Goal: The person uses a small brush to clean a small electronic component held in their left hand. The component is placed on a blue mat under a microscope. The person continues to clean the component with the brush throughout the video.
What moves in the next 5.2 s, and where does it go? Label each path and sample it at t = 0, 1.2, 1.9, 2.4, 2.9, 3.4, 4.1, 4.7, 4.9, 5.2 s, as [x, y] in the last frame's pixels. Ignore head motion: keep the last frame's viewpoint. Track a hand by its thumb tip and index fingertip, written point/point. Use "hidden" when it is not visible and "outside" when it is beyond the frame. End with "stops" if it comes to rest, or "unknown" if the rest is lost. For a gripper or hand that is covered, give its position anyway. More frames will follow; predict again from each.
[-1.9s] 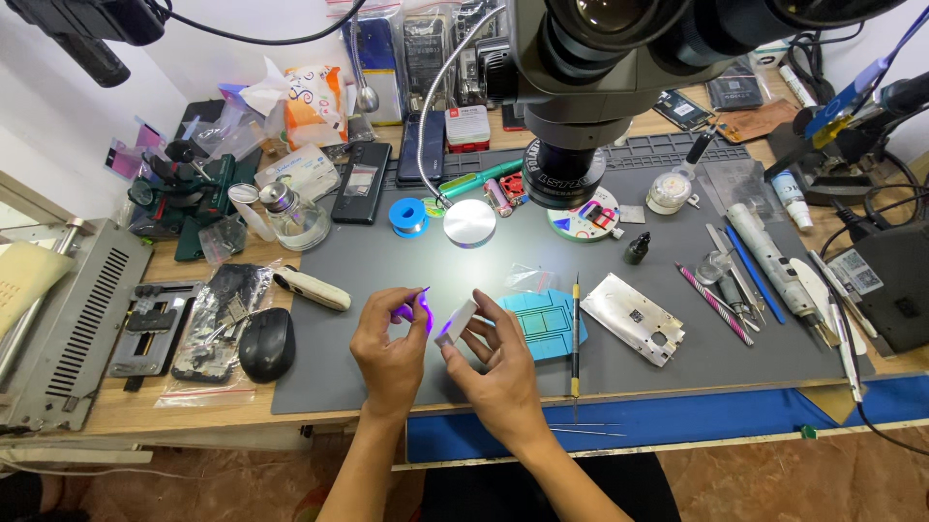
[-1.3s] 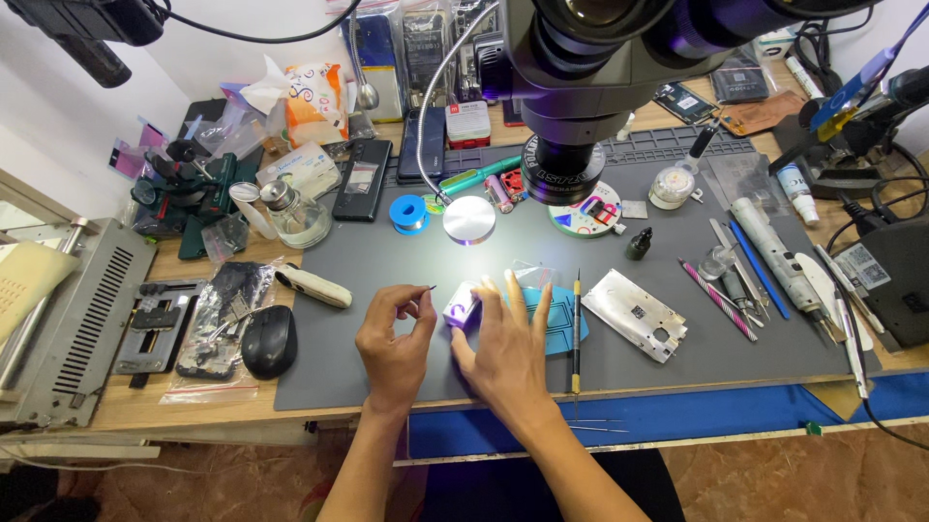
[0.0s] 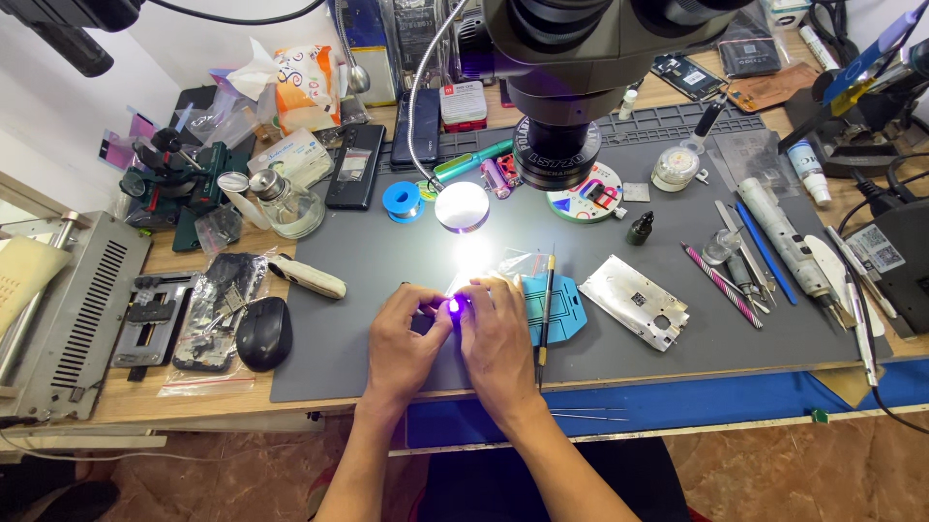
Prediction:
black and gold double-ended brush tool: [546, 312] [546, 312] [553, 312] [575, 326] [614, 328] [612, 329] [610, 330] [609, 329] [609, 321] [519, 309]
right hand: [461, 304]/[457, 294] [477, 363]/[473, 347] [551, 303]/[546, 285] [556, 340]/[575, 313] [597, 325]/[593, 304] [596, 325]/[589, 306] [591, 326]/[587, 305] [583, 327]/[587, 307] [582, 319]/[586, 297] [490, 321]/[500, 307]

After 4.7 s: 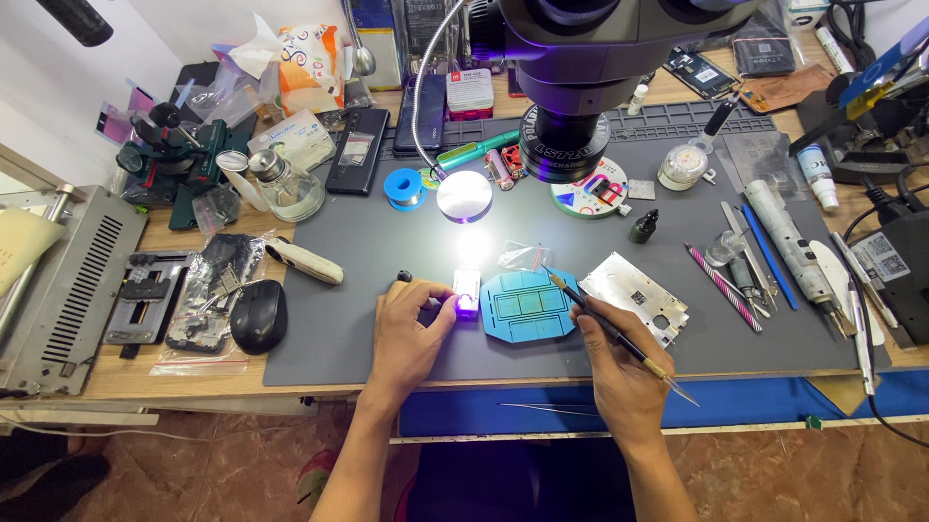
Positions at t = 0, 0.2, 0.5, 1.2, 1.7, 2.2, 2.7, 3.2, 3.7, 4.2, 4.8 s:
small silver UV lamp: [466, 293] [466, 293] [466, 293] [510, 291] stops
black and gold double-ended brush tool: [608, 326] [609, 318] [517, 302] [562, 319] [600, 314] [610, 321] [608, 323] [606, 323] [607, 322] [592, 308] [563, 284]
tiny dark electronic component: [459, 297] [459, 297] [456, 295] [499, 299] [507, 297] [506, 296] [506, 297] [506, 297] [506, 296] [510, 235] [493, 227]
left hand: [456, 302]/[455, 304] [456, 303]/[455, 304] [455, 297]/[451, 301] [494, 306]/[493, 305] [505, 302]/[505, 300] [504, 302]/[504, 302] [502, 302]/[502, 304] [503, 303]/[502, 305] [504, 303]/[502, 304] [505, 235]/[482, 259] [494, 233]/[493, 238]
right hand: [582, 323]/[586, 303] [582, 315]/[586, 293] [487, 313]/[499, 300] [530, 321]/[549, 326] [573, 314]/[569, 290] [591, 313]/[595, 271] [592, 313]/[586, 279] [589, 314]/[584, 282] [590, 313]/[584, 281] [567, 292]/[564, 269] [534, 263]/[529, 251]

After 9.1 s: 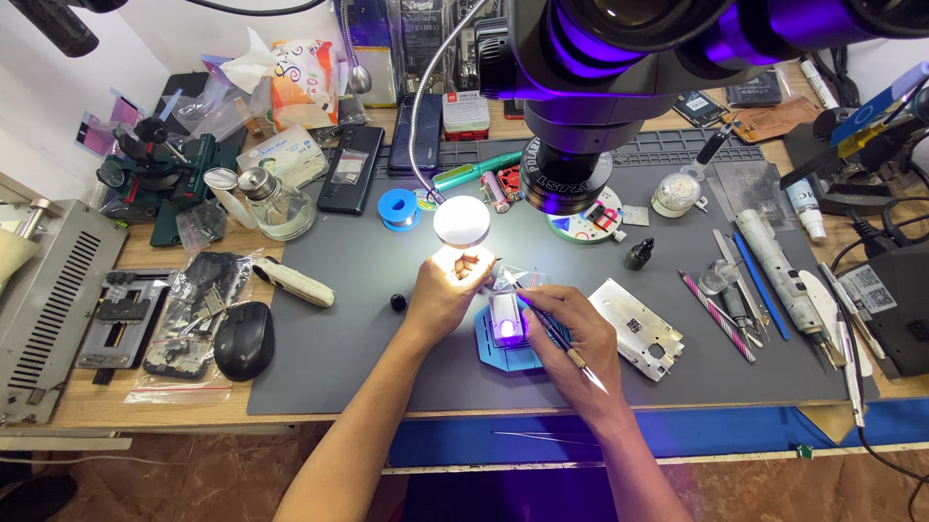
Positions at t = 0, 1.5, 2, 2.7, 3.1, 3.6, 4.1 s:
black and gold double-ended brush tool: [549, 323] [551, 326] [684, 389] [657, 372] [653, 371] [651, 370] [590, 338]
right hand: [527, 310]/[518, 295] [530, 313]/[521, 300] [659, 371]/[666, 347] [635, 365]/[635, 340] [630, 363]/[631, 338] [631, 362]/[631, 341] [569, 329]/[567, 310]

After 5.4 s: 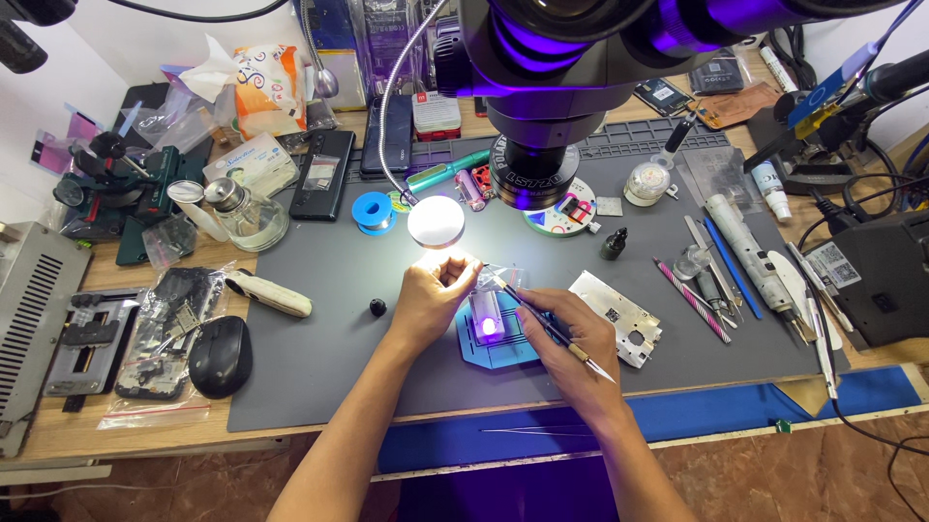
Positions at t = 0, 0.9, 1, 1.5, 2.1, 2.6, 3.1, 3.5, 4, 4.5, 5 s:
tiny dark electronic component: [485, 264] [485, 264] [485, 264] [484, 265] [483, 318] stops
left hand: [478, 266]/[478, 276] [480, 267]/[478, 276] [480, 267]/[479, 277] [479, 267]/[479, 275] [480, 319]/[475, 317] [484, 326]/[478, 323] stops
right hand: [522, 309]/[515, 293] [520, 310]/[515, 294] [520, 308]/[515, 293] [521, 309]/[515, 294] [537, 306]/[534, 289] stops

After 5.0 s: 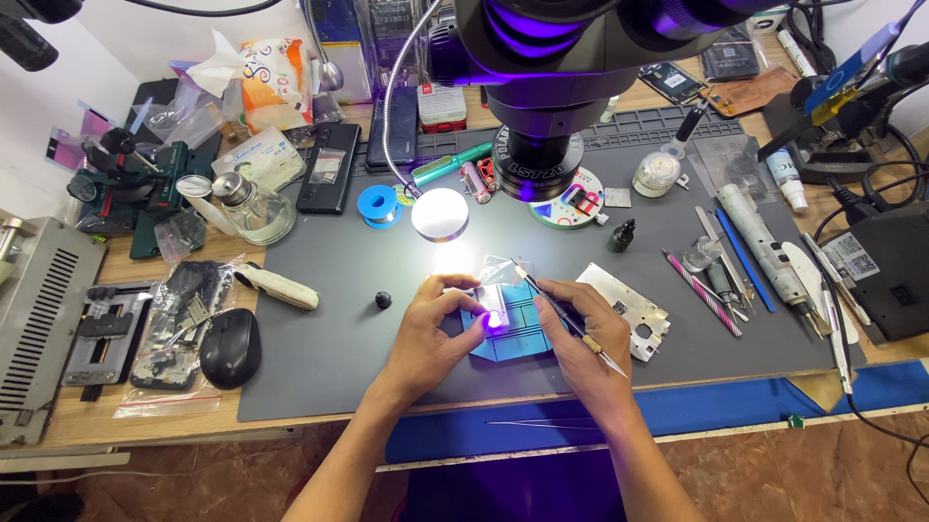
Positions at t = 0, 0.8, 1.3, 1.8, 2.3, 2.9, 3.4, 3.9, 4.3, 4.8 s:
tiny dark electronic component: [489, 313] [490, 313] [489, 314] [489, 312] [489, 312] [485, 255] stops
left hand: [488, 320]/[483, 317] [488, 320]/[483, 315] [488, 320]/[483, 315] [488, 319]/[483, 317] [488, 320]/[483, 315] [477, 258]/[476, 270] [483, 260]/[477, 277] stops
right hand: [538, 299]/[538, 282] [547, 294]/[548, 278] [546, 295]/[546, 282] [545, 294]/[544, 282] [545, 295]/[542, 281] [538, 303]/[537, 290] [528, 312]/[525, 293] stops

